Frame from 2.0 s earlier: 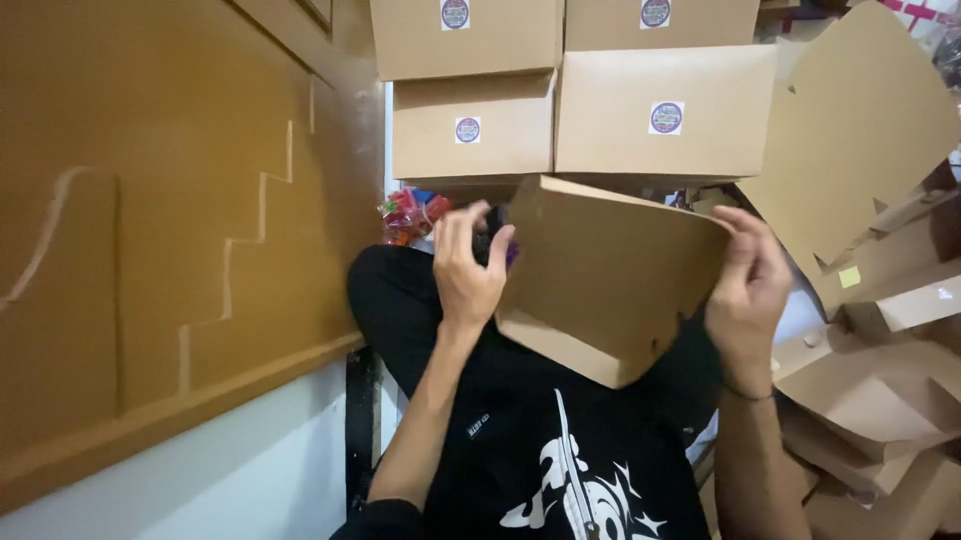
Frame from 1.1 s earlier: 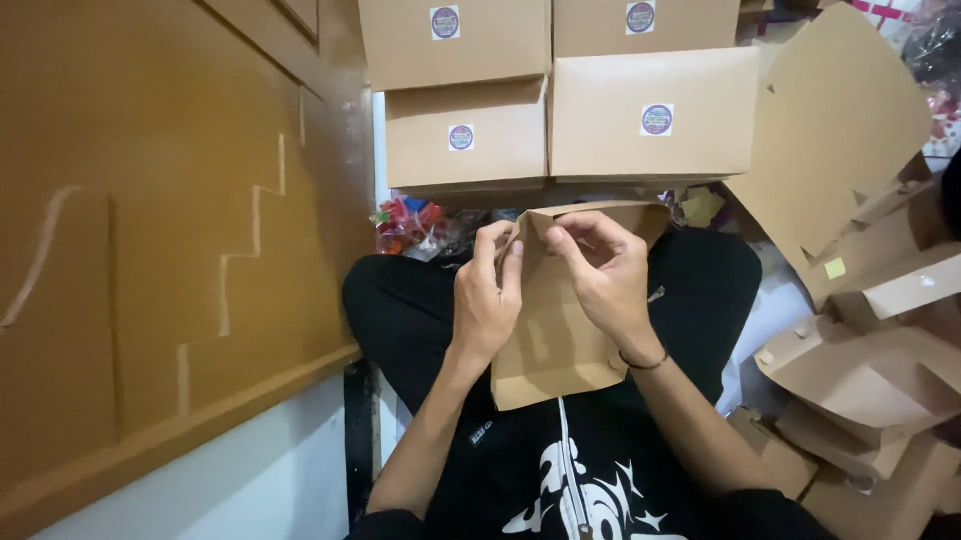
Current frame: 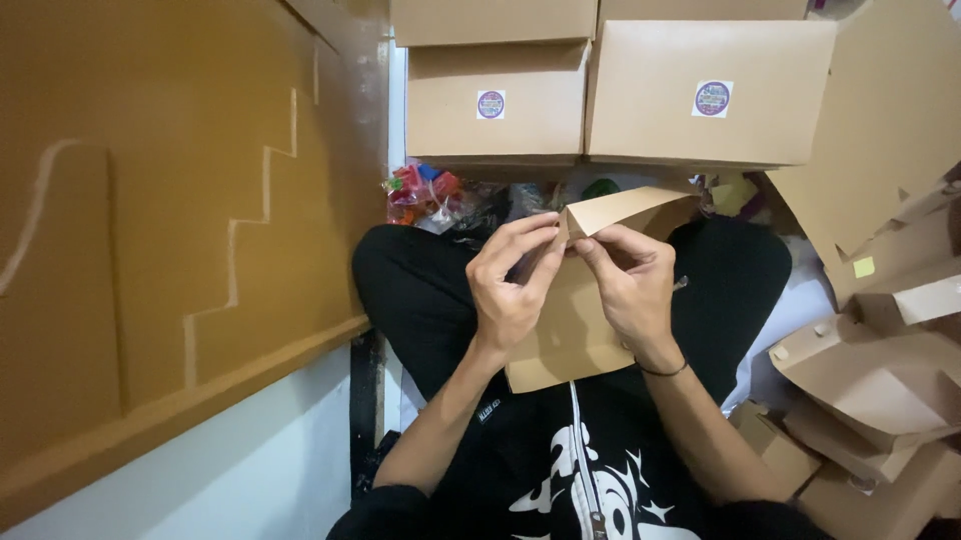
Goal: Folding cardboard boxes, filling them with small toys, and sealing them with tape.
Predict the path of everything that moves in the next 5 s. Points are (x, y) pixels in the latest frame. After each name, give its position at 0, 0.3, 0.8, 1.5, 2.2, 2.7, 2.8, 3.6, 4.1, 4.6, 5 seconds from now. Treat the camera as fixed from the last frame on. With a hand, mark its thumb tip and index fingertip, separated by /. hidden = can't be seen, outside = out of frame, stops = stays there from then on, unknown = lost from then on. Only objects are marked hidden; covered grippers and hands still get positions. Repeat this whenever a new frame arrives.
brown cardboard box with hinged lid: (578, 293) (576, 295) (579, 294) (580, 292) (593, 295) (584, 290) (584, 287) (585, 271) (597, 270) (647, 272) (649, 235)
left hand: (564, 242)/(561, 232) (567, 249)/(564, 240) (561, 241)/(561, 235) (562, 251)/(561, 248) (573, 260)/(568, 250) (591, 258)/(564, 212) (584, 254)/(564, 205) (488, 217)/(495, 175) (511, 201)/(487, 141) (515, 187)/(544, 157) (456, 264)/(415, 65)
right hand: (573, 235)/(570, 238) (568, 242)/(568, 238) (557, 252)/(567, 240) (572, 254)/(569, 241) (569, 258)/(575, 240) (582, 248)/(566, 247) (571, 237)/(559, 236) (602, 271)/(603, 261) (687, 228)/(691, 176) (790, 283)/(769, 167) (709, 250)/(741, 280)

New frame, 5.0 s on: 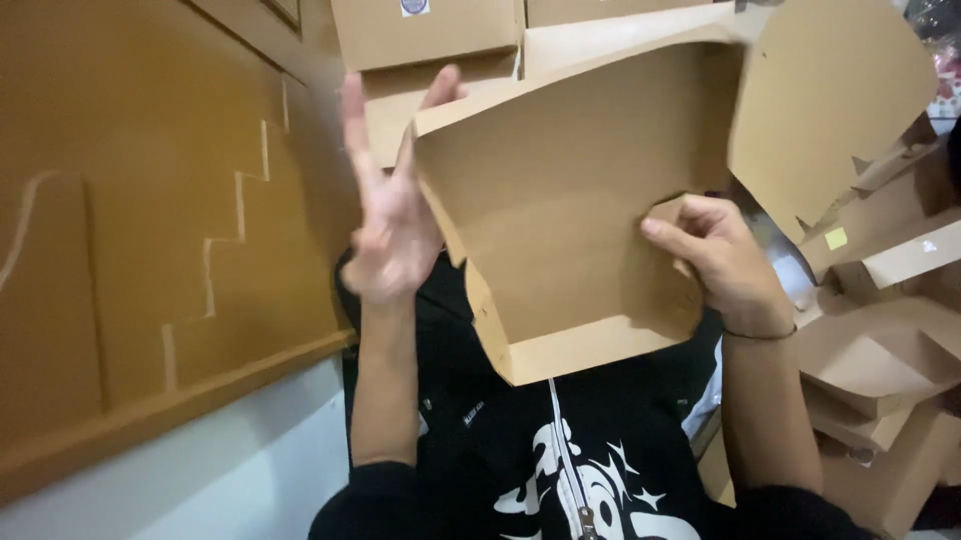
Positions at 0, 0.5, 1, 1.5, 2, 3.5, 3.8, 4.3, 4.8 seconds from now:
brown cardboard box with hinged lid: (571, 210) (579, 185) (512, 194) (536, 228) (544, 267) (526, 284) (523, 296) (526, 292) (523, 276)
left hand: (367, 238)/(346, 81) (489, 220)/(479, 263) (435, 245)/(448, 280) (576, 239)/(551, 244) (612, 285)/(569, 262) (524, 301)/(510, 280) (522, 301)/(510, 279) (525, 298)/(517, 275) (594, 300)/(586, 267)
right hand: (643, 224)/(675, 249) (632, 191)/(658, 226) (642, 247)/(643, 215) (619, 266)/(608, 258) (631, 272)/(631, 265) (610, 274)/(610, 272) (611, 272)/(611, 271) (610, 268)/(613, 261) (607, 280)/(620, 258)

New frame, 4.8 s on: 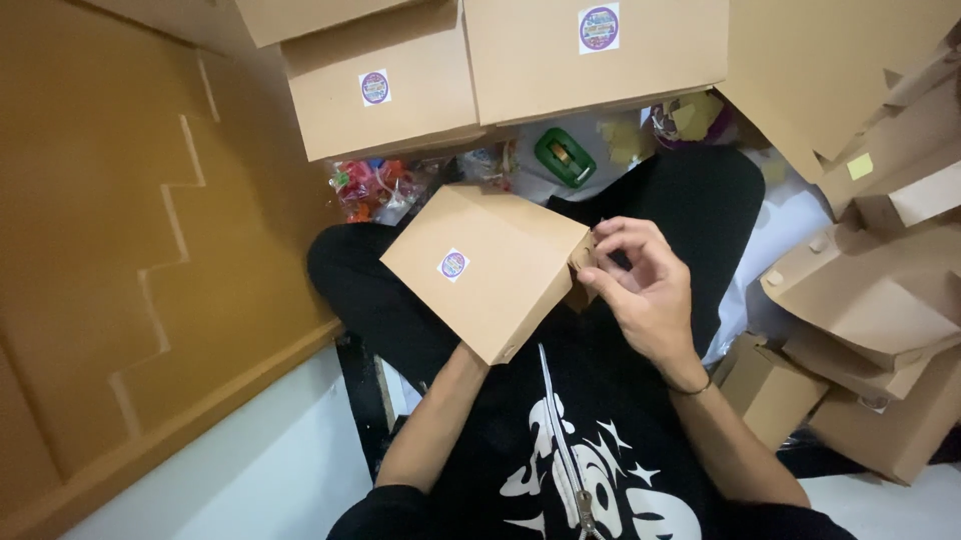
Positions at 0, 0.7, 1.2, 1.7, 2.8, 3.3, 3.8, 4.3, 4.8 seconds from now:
brown cardboard box with hinged lid: (493, 270) (483, 277) (598, 228) (566, 257) (525, 248) (525, 256) (531, 263) (548, 271) (548, 263)
left hand: (574, 286)/(563, 250) (578, 306)/(590, 284) (426, 296)/(404, 263) (432, 263)/(439, 228) (441, 278)/(442, 251) (445, 268)/(447, 259) (461, 270)/(454, 262) (449, 269)/(444, 263) (447, 265)/(442, 261)
right hand: (584, 271)/(597, 244) (587, 290)/(595, 213) (674, 257)/(658, 257) (653, 355)/(670, 326) (497, 243)/(492, 242) (497, 249)/(504, 233) (491, 246)/(497, 235) (505, 245)/(508, 231) (522, 252)/(523, 238)

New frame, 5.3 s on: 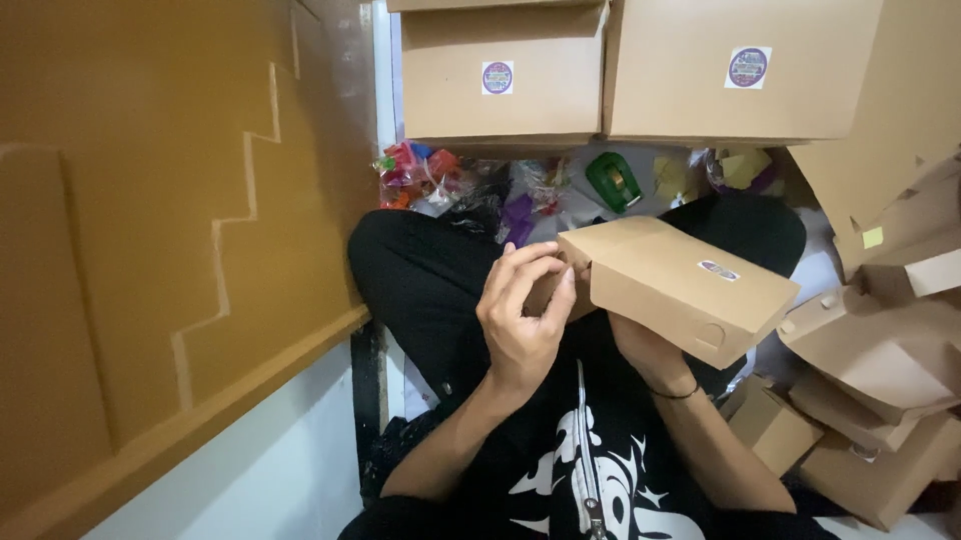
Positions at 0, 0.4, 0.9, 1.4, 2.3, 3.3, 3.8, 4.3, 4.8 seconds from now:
brown cardboard box with hinged lid: (665, 285) (660, 271) (652, 273) (675, 286) (668, 267) (696, 283) (643, 237) (611, 297) (596, 279)
left hand: (572, 270)/(564, 264) (575, 271)/(566, 267) (574, 267)/(570, 265) (573, 270)/(571, 274) (558, 266)/(548, 208) (553, 272)/(545, 209) (521, 253)/(526, 221) (526, 265)/(535, 245) (526, 272)/(518, 253)
right hand: (614, 264)/(614, 251) (616, 274)/(615, 262) (619, 276)/(620, 263) (608, 277)/(611, 264) (584, 274)/(582, 245) (553, 280)/(550, 260) (653, 319)/(656, 307) (639, 295)/(654, 228) (655, 277)/(638, 283)

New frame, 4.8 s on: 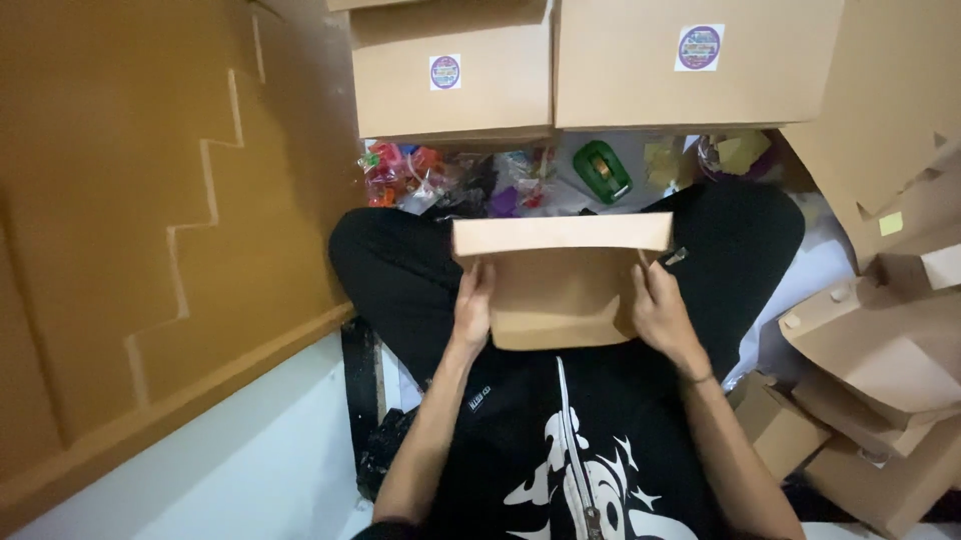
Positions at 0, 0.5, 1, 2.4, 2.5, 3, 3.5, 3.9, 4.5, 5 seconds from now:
brown cardboard box with hinged lid: (562, 278) (554, 196) (548, 192) (550, 208) (541, 187) stops
black plastic bag: hidden hidden (359, 475) (384, 444) (403, 410) (495, 317) (493, 317) (479, 309) (495, 341) (485, 340)
clear toy packet with red and green toys: hidden hidden hidden hidden hidden hidden hidden hidden (359, 170) (382, 152)
left hand: (502, 269)/(499, 250) (492, 204)/(487, 177) (422, 303)/(422, 289) (351, 389)/(344, 358) (378, 374)/(368, 345) (472, 278)/(446, 260) (487, 405)/(437, 300) (408, 338)/(422, 284) (453, 344)/(464, 328) (454, 340)/(463, 327)
right hand: (641, 273)/(623, 278) (617, 205)/(631, 161) (609, 201)/(621, 172) (619, 221)/(641, 192) (629, 231)/(650, 201) (546, 309)/(532, 301) (571, 231)/(551, 241) (577, 291)/(538, 245) (394, 200)/(375, 168) (379, 164)/(380, 137)

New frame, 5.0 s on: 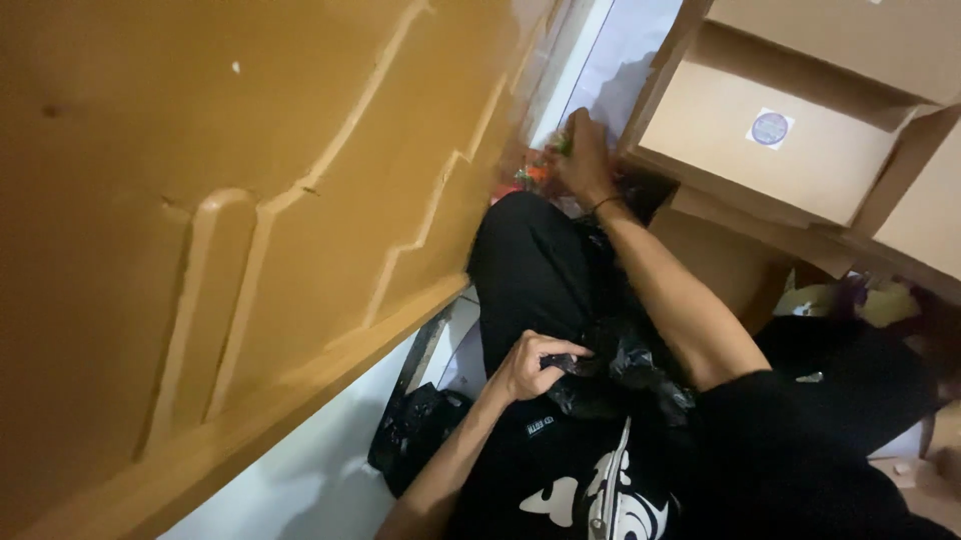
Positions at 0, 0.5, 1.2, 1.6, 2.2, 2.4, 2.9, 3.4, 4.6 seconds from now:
black plastic bag: (616, 378) (618, 386) (847, 468) (941, 526) (876, 510) (857, 495) (798, 482) (689, 519) (943, 478)
clear toy packet with orange butterfly: (532, 174) (533, 178) (823, 393) (879, 405) (842, 400) (827, 409) (761, 414) (649, 442) outside
clear toy packet with red and green toys: (560, 147) (565, 168) (946, 405) outside (957, 421) outside (942, 435) (668, 276) hidden
left hand: (578, 363)/(591, 354) (576, 360)/(592, 352) (831, 375)/(835, 362) (888, 374)/(867, 379) (867, 386)/(843, 395) (825, 366)/(814, 383) (771, 382)/(751, 401) (664, 413)/(646, 427) (890, 435)/(897, 322)
right hand: (549, 156)/(570, 133) (552, 171)/(558, 152) (860, 385)/(916, 368) outside outside/(960, 403) outside (833, 464)/(913, 365) (653, 297)/(681, 255) outside

